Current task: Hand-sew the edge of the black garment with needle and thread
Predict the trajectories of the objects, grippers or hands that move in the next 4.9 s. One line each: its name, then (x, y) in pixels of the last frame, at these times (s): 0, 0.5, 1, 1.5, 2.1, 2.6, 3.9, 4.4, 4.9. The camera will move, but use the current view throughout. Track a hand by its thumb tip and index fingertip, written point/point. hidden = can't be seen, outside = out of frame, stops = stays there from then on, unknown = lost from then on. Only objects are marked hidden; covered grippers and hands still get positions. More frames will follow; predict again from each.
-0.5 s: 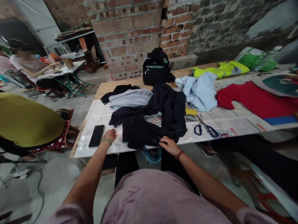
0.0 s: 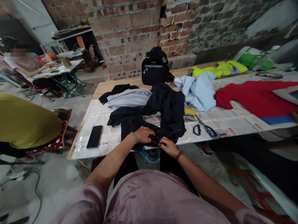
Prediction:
black garment: (143, 125) (144, 128) (143, 131) stops
needle with thread: (159, 140) (159, 140) (160, 140) (160, 139) (160, 139) (160, 140) (161, 143) (155, 145) (154, 147)
left hand: (150, 139)/(155, 136) (147, 143)/(146, 144) (145, 153)/(149, 151) (146, 150)/(150, 148) (148, 146)/(147, 146) (147, 144)/(146, 145) (147, 151)/(149, 150) stops
right hand: (159, 144)/(159, 146) (160, 144)/(158, 145) (160, 145)/(158, 146) (160, 144)/(159, 145) (160, 144)/(159, 145) (160, 144)/(159, 145) (163, 146)/(159, 145) (157, 147)/(153, 148) (156, 148)/(153, 150)

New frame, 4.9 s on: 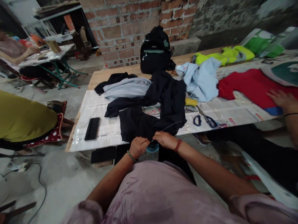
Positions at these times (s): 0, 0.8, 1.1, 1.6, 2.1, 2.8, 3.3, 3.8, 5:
left hand: (147, 144)/(150, 143) (149, 142)/(150, 143) (148, 141)/(150, 141) (148, 140)/(150, 139) (147, 139)/(150, 138) (147, 137)/(150, 137) (146, 142)/(148, 141) stops
right hand: (156, 139)/(153, 141) (155, 140)/(155, 143) (154, 139)/(153, 142) (151, 139)/(150, 137) (152, 140)/(150, 136) (149, 137)/(150, 137) (153, 132)/(152, 134) (151, 135)/(152, 137) (151, 135)/(152, 139)

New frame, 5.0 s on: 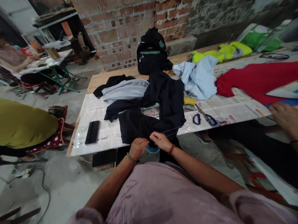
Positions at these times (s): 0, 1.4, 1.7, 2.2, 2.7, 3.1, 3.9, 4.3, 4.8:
left hand: (147, 143)/(150, 143) (145, 136)/(147, 136) (145, 136)/(147, 136) (145, 137)/(146, 136) (147, 138)/(148, 137) (146, 137)/(148, 136) (146, 137)/(146, 135) (147, 140)/(148, 138) (148, 140)/(150, 138)
right hand: (150, 137)/(152, 140) (148, 131)/(149, 133) (146, 133)/(149, 136) (146, 133)/(148, 136) (147, 133)/(149, 134) (146, 136)/(149, 137) (150, 140)/(150, 137) (147, 143)/(149, 141) (150, 142)/(150, 145)

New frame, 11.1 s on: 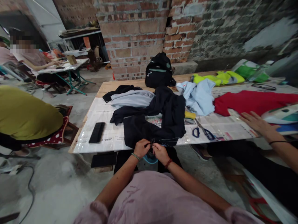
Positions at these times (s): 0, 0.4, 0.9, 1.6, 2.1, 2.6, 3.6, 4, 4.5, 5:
needle with thread: (152, 144) (152, 144) (152, 144) (152, 146) (152, 145) (151, 144) (155, 149) (157, 141) (150, 135) (154, 129)
left hand: (149, 144)/(152, 144) (148, 143)/(151, 143) (149, 144)/(152, 145) (148, 142)/(150, 143) (147, 143)/(149, 142) (150, 146)/(151, 144) (148, 144)/(149, 138) stops
right hand: (152, 146)/(150, 148) (152, 145)/(150, 147) (153, 146)/(152, 149) (153, 147)/(153, 152) (153, 146)/(152, 147) (152, 144)/(151, 146) (157, 152)/(156, 155) (159, 142)/(157, 144) (153, 131)/(154, 133) (155, 128)/(155, 129)

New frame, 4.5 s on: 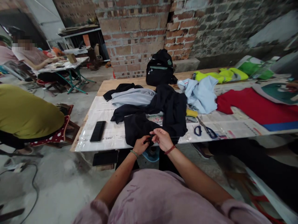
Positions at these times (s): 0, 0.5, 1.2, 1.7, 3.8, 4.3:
needle with thread: (151, 133) (155, 128) (179, 110) (208, 100) hidden hidden
right hand: (154, 130)/(155, 132) (156, 126)/(156, 128) (184, 107)/(183, 107) (211, 98)/(211, 98) unknown

